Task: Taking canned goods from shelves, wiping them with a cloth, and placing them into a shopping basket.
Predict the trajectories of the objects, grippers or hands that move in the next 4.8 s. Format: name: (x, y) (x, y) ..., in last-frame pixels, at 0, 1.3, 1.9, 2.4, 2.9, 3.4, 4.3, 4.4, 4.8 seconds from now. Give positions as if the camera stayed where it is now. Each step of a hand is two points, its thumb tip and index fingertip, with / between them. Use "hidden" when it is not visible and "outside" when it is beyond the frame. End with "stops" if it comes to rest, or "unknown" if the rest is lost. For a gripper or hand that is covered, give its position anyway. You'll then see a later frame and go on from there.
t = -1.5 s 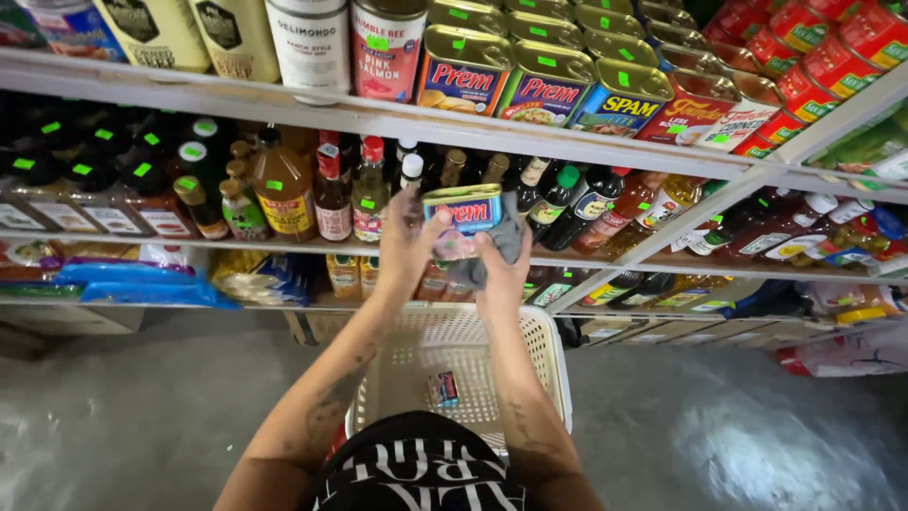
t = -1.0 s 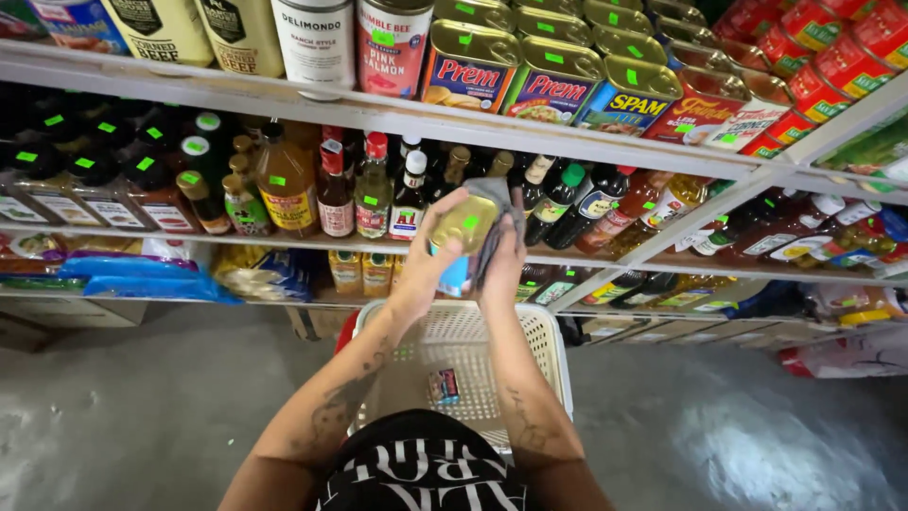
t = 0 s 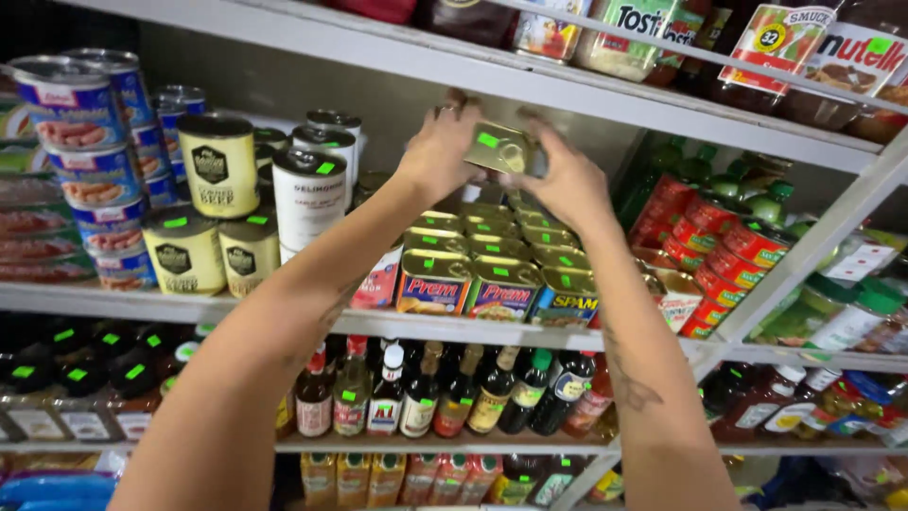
blue Prem luncheon meat can: (498, 149) (438, 211) (440, 204) hidden hidden hidden hidden hidden hidden
blue Prem luncheon meat can: outside outside outside outside outside outside outside (444, 506) (427, 398)
gray cleaning cloth: (531, 159) (468, 197) (467, 202) (530, 386) outside outside (471, 474) (473, 457) (447, 399)
left hand: (477, 180)/(476, 108) (424, 214)/(418, 201) (416, 194)/(417, 200) (492, 403)/(488, 363) outside outside outside/(440, 500) outside/(447, 474) (428, 393)/(428, 387)
right hand: (501, 190)/(526, 118) (461, 209)/(459, 193) (486, 207)/(468, 193) (509, 397)/(496, 375) outside outside (454, 474)/(467, 461) (471, 446)/(477, 438) (425, 423)/(447, 386)

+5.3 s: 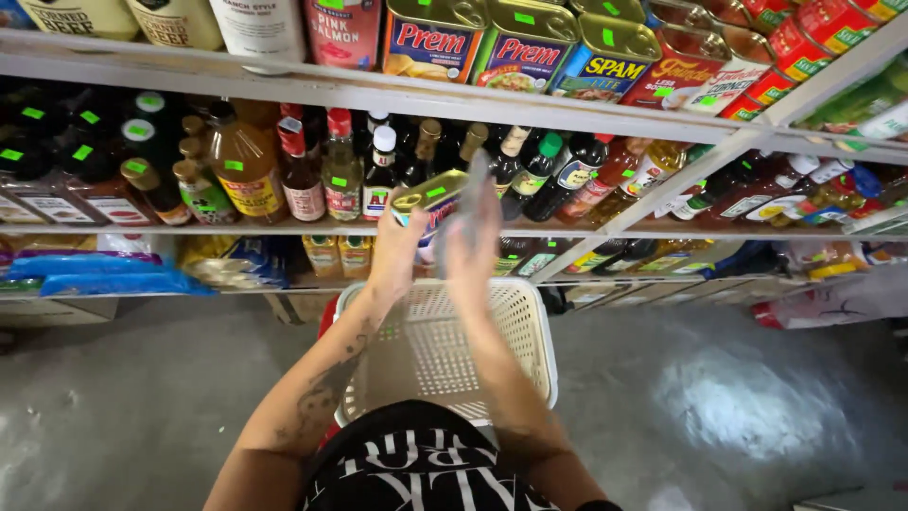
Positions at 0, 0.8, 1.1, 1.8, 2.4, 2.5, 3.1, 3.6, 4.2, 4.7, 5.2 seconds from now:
blue Prem luncheon meat can: (430, 207) (431, 236) (414, 243) (409, 213) (408, 205) (429, 224) (415, 220) (408, 199) (408, 225) (375, 196) (399, 197)
gray cleaning cloth: (465, 213) (462, 239) (450, 232) (441, 226) (449, 223) (464, 211) (467, 230) (458, 238) (471, 223) (414, 232) (411, 244)
left hand: (424, 209)/(415, 190) (443, 239)/(434, 182) (414, 234)/(433, 201) (429, 215)/(429, 207) (432, 255)/(411, 173) (444, 273)/(427, 172) (392, 221)/(428, 196) (407, 194)/(395, 178) (440, 261)/(414, 155) (369, 193)/(397, 150) (355, 208)/(411, 172)
right hand: (446, 229)/(470, 192) (476, 212)/(481, 176) (452, 213)/(459, 175) (442, 237)/(461, 204) (460, 225)/(459, 200) (477, 202)/(458, 190) (462, 174)/(445, 159) (487, 209)/(494, 195) (480, 223)/(489, 186) (412, 249)/(435, 197) (454, 227)/(430, 204)

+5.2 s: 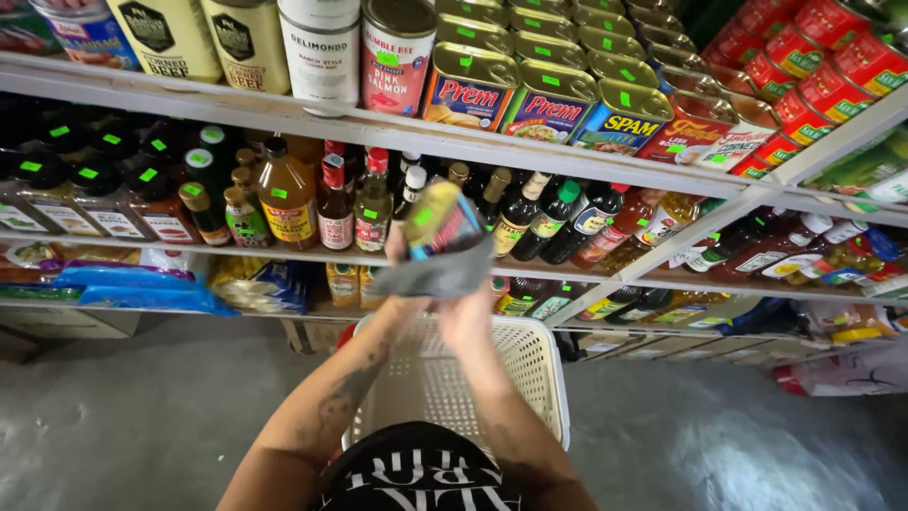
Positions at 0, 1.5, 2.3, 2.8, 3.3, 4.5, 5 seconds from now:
blue Prem luncheon meat can: (441, 224) (561, 111) outside outside outside hidden hidden
gray cleaning cloth: (437, 273) (626, 131) outside outside outside hidden outside
pink salmon can: (396, 57) (396, 57) (396, 57) (396, 57) (396, 57) (411, 34) outside
left hand: (390, 235)/(441, 206) (534, 169)/(568, 71) outside outside outside (403, 69)/(375, 19) (404, 92)/(390, 14)
right hand: (478, 258)/(456, 236) (575, 158)/(597, 50) outside outside outside (406, 55)/outside (440, 53)/outside

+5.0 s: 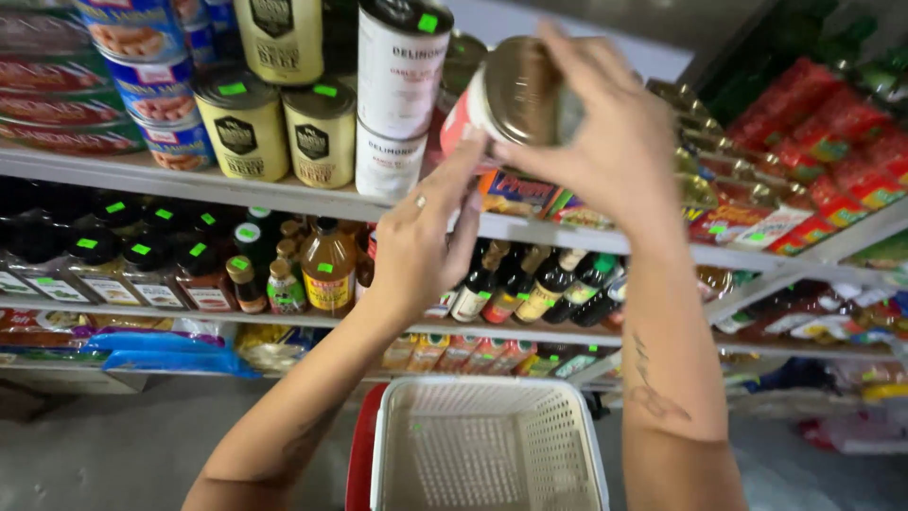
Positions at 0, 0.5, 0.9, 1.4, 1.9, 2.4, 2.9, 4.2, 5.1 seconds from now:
gray cleaning cloth: (570, 114) (517, 374) (479, 443) (457, 452) (471, 392) hidden hidden (495, 436) (521, 261)
pink salmon can: (499, 102) (465, 383) (440, 455) (419, 451) (408, 394) stops
pink salmon can: (490, 86) (490, 86) (490, 86) (490, 86) (490, 86) (459, 63) (468, 32) (459, 455) (437, 439)
left hand: (473, 197)/(472, 139) (454, 380)/(453, 374) (428, 457)/(430, 437) (420, 441)/(420, 451) (423, 327)/(425, 323) (481, 102)/(459, 76) (494, 114)/(464, 60) (446, 439)/(441, 445) (444, 174)/(422, 132)
right hand: (505, 159)/(545, 34) (459, 418)/(479, 355) (433, 448)/(444, 426) (424, 455)/(425, 436) (453, 388)/(462, 384) (458, 56)/(488, 28) (460, 47)/(485, 1) (447, 437)/(464, 417) (503, 257)/(509, 248)

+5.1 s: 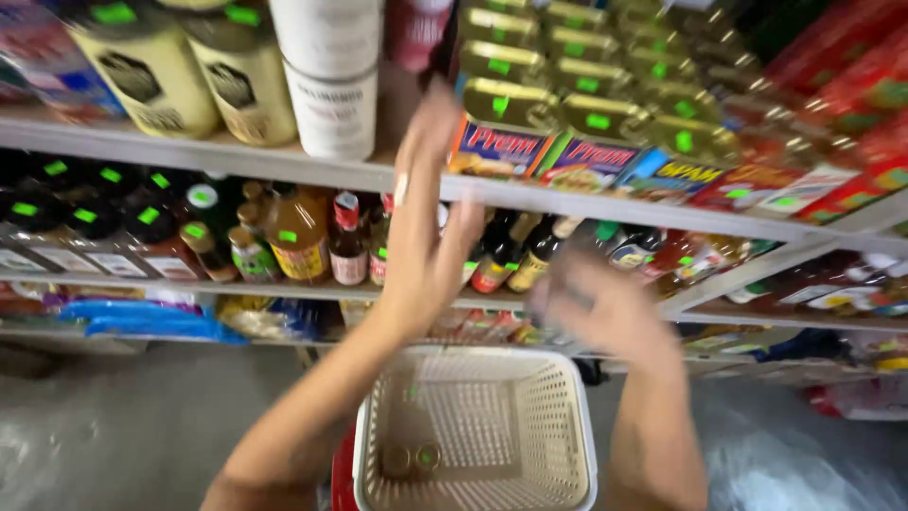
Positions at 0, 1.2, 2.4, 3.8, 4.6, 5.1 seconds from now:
gray cleaning cloth: (563, 301) hidden (443, 428) hidden (500, 236) (452, 410)
pink salmon can: (418, 31) (632, 28) hidden hidden hidden hidden
left hand: (474, 197)/(445, 127) (592, 62)/outside (439, 409)/(433, 401) (491, 167)/(482, 125) (441, 236)/(409, 190) (438, 414)/(437, 392)

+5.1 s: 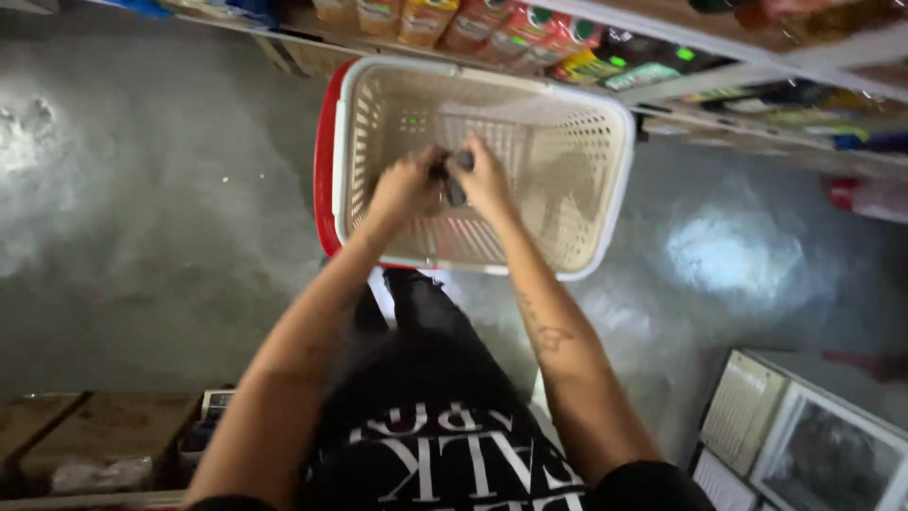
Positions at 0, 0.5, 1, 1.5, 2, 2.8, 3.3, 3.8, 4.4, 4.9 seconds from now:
gray cleaning cloth: (457, 176) (448, 169) (505, 139) (505, 105) (502, 58) (519, 167) (568, 110) (554, 35) (624, 18) (537, 128)
pink salmon can: hidden hidden (451, 137) (462, 109) (433, 95) (566, 73) (518, 41) (527, 53) (520, 78) (595, 25)
left hand: (441, 178)/(442, 154) (419, 210)/(418, 192) (460, 175)/(437, 88) (466, 153)/(454, 40) (398, 24)/outside (570, 131)/(596, 41) outside outside outside (624, 122)/outside
right hand: (449, 159)/(461, 147) (430, 191)/(434, 158) (483, 159)/(495, 86) (523, 13)/outside outside (511, 146)/(605, 55) (579, 95)/(619, 45) (593, 17)/outside (587, 47)/outside (625, 50)/(620, 10)

